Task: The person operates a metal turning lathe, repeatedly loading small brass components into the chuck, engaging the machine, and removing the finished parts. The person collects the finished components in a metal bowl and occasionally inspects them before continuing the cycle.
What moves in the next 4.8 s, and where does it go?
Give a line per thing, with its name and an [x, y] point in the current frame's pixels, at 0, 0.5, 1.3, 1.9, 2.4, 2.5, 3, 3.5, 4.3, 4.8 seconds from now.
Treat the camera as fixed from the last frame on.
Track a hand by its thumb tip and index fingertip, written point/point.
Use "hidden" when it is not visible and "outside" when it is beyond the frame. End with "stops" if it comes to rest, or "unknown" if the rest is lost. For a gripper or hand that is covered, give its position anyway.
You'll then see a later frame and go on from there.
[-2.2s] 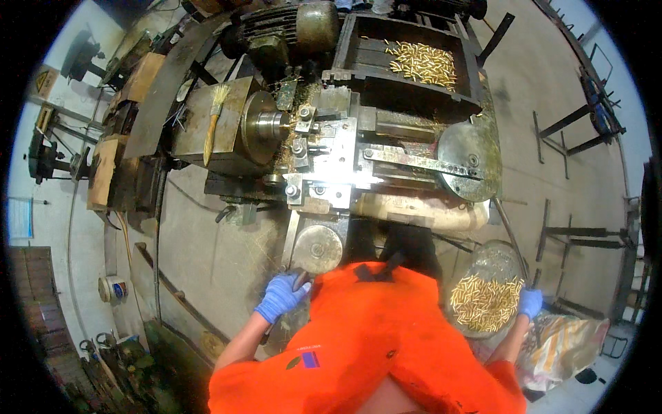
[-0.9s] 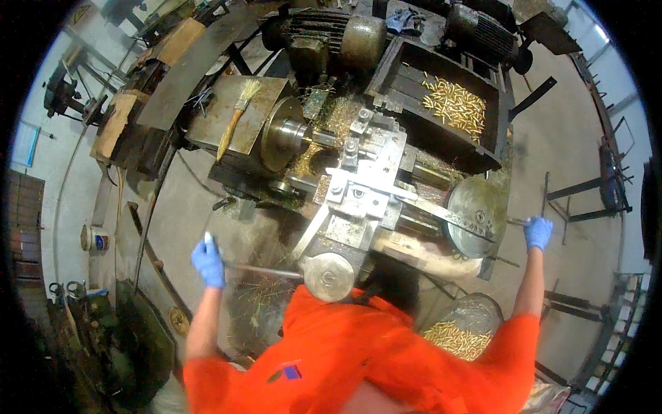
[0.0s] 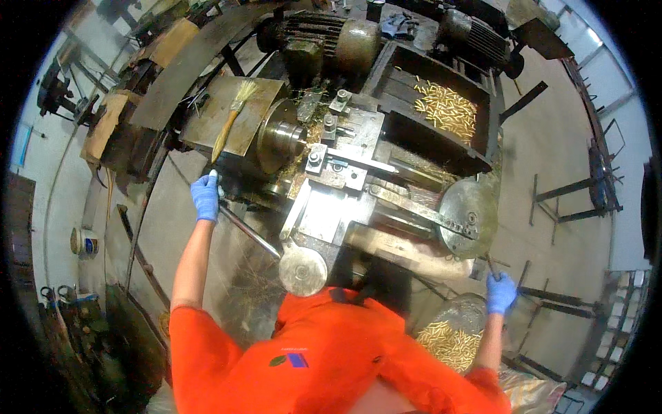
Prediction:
chrome feed lever with black grip: [246, 230] [261, 230] stops
steel rod lever on round disc: [493, 270] [533, 206] stops
long steel collet lever: [137, 223] [137, 223] [137, 223] [137, 223] [137, 223] [137, 223] [143, 216] [142, 213] [144, 210] [149, 214]
left hand: [216, 170]/[221, 180] [220, 186]/[225, 187] [226, 216]/[220, 213] [223, 223]/[222, 223] [198, 214]/[197, 212] [178, 200]/[176, 196] [143, 213]/[142, 217] [145, 214]/[144, 221] [145, 214]/[146, 223] [146, 217]/[153, 230]
right hand: [490, 272]/[497, 276] [502, 218]/[516, 204] [383, 138]/[389, 131] [394, 145]/[415, 136] [514, 251]/[526, 253] [499, 225]/[509, 223] [387, 141]/[400, 132] [318, 88]/[325, 81] [335, 88]/[349, 83] [302, 161]/[318, 146]

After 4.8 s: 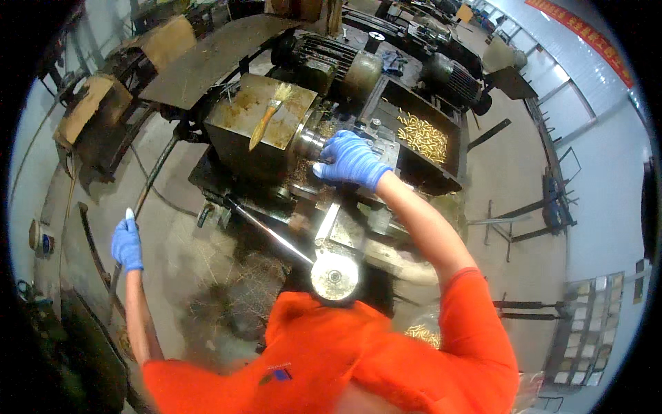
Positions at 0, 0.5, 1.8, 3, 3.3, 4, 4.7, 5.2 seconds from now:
long steel collet lever: [140, 207] [167, 206] [183, 206] stops
wooden-handled paintbrush: [269, 114] [269, 114] [324, 142] [343, 114] [310, 80] hidden hidden hidden
small brass component: [325, 152] [414, 145] hidden hidden hidden hidden hidden hidden
left hand: [129, 212]/[132, 229] [171, 215]/[157, 203] [315, 137]/[308, 134] [341, 110]/[333, 113] [291, 86]/[291, 78] [205, 132]/[198, 113] [201, 154]/[192, 139] [401, 246]/[400, 237]
right hand: [316, 169]/[327, 157] [407, 151]/[414, 146] [413, 247]/[419, 239] [430, 269]/[435, 264] [436, 274]/[442, 269] [426, 332]/[433, 333] [412, 317]/[419, 321] [417, 296]/[431, 273]

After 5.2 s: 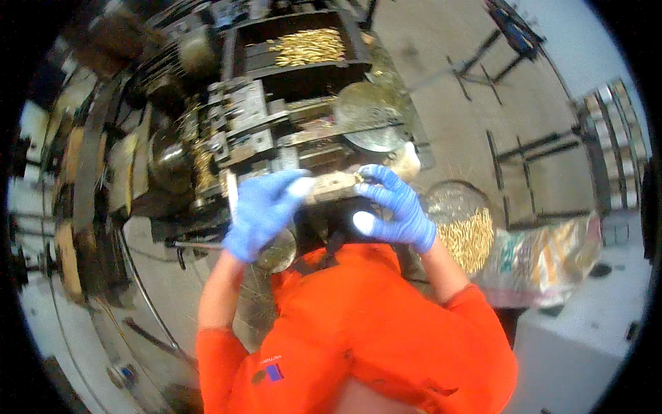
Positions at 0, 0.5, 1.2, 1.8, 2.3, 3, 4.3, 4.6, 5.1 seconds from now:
steel rod lever on round disc: [434, 79] [434, 79] [434, 79] [434, 79] [434, 79] [434, 79] [465, 174] [466, 177] [460, 177]
long steel collet lever: [140, 285] [140, 285] [140, 285] [134, 304] [108, 300] [101, 307] stops
small brass component: [359, 177] [304, 187] [205, 145] [203, 144] [206, 144] [194, 152] stops
left hand: [295, 187]/[297, 175] [297, 192]/[300, 206] [151, 315]/[155, 319] [176, 323]/[175, 329] [134, 316]/[132, 314] [173, 258]/[169, 257] [159, 226]/[166, 230] stops
right hand: [361, 225]/[362, 190] [305, 229]/[299, 210] [205, 167]/[216, 147] [203, 175]/[215, 151] [200, 171]/[214, 152] [404, 140]/[415, 136] [484, 195]/[494, 200] [484, 200]/[495, 205] [468, 198]/[479, 199]

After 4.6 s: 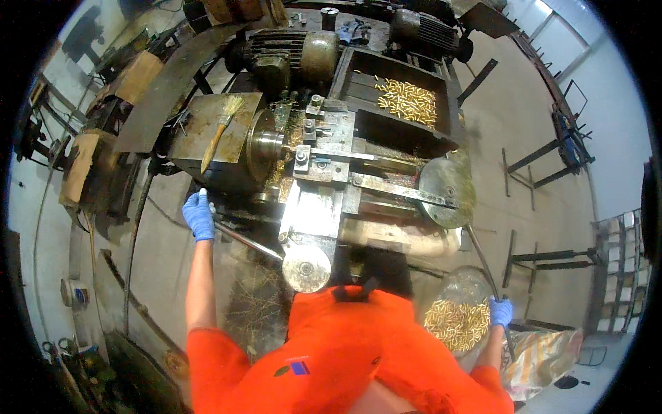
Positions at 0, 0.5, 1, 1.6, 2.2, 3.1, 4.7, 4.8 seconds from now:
chrome feed lever with black grip: [243, 240] [246, 240] [237, 253] [235, 287] [235, 287] stops
steel rod lever on round disc: [487, 272] [484, 271] [510, 213] [498, 253] [496, 254] [502, 256] [494, 265] [494, 265]
left hand: [204, 189]/[208, 194] [204, 190]/[207, 197] [201, 220]/[203, 229] [196, 275]/[199, 279] [195, 275]/[199, 283] [232, 255]/[228, 255] stops
right hand: [494, 297]/[501, 305] [483, 291]/[491, 295] [516, 219]/[525, 217] [519, 270]/[523, 278] [513, 280]/[521, 285] [511, 282]/[521, 288] [501, 299]/[511, 306] [500, 300]/[509, 307]

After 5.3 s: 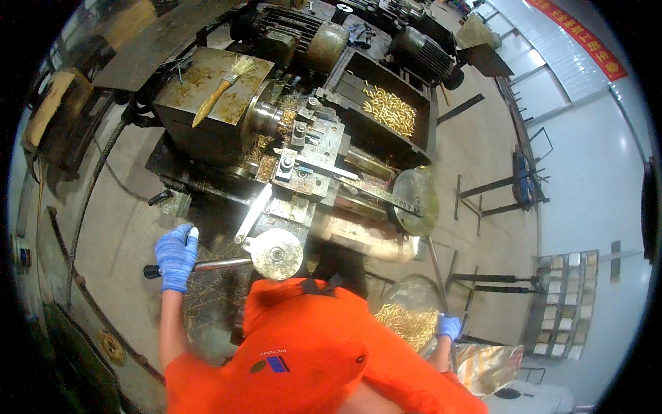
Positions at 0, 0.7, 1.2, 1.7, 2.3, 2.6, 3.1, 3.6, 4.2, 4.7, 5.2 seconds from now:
chrome feed lever with black grip: [203, 266] [199, 265] [204, 278] [209, 322] [215, 309] [238, 284] [240, 283] [240, 283] [239, 282] [238, 283] [215, 315]
steel rod lever on round disc: [439, 279] [462, 258] [472, 200] [476, 204] [475, 218] [478, 236] [464, 262] [459, 266] [460, 269] [462, 268] [473, 216]
left hand: [193, 230]/[189, 229] [169, 234]/[163, 232] [169, 271]/[170, 282] [186, 326]/[193, 334] [199, 308]/[200, 313] [254, 285]/[239, 280] [258, 286]/[243, 284] [258, 285]/[241, 285] [256, 286]/[241, 285] [255, 286]/[241, 285] [187, 318]/[192, 325]
right hand: [443, 315]/[448, 323] [435, 277]/[446, 275] [458, 207]/[468, 199] [462, 227]/[465, 233] [455, 252]/[459, 259] [445, 272]/[451, 276] [454, 303]/[459, 308] [450, 309]/[456, 315] [445, 315]/[450, 322] [435, 320]/[440, 325] [451, 229]/[458, 227]

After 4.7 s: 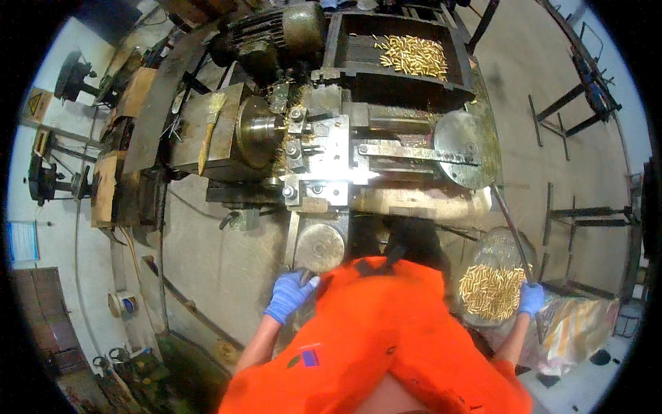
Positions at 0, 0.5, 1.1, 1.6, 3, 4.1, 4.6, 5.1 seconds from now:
chrome feed lever with black grip: [305, 278] [294, 308] [267, 250] [258, 225] [269, 221] stops
steel rod lever on round disc: [516, 240] [525, 166] [515, 139] [492, 192] [497, 130] stops
left hand: [318, 279]/[307, 280] [266, 317]/[273, 321] [218, 222]/[225, 230] [215, 185]/[224, 190] [239, 216]/[234, 219] [226, 243]/[227, 241] [155, 252]/[152, 252] [154, 252]/[168, 263]
right hand: [524, 280]/[530, 286] [526, 168]/[534, 165] [526, 144]/[529, 143] [512, 211]/[520, 217] [513, 200]/[525, 197] [314, 63]/[327, 54] [296, 93]/[310, 84] [277, 146]/[296, 128]

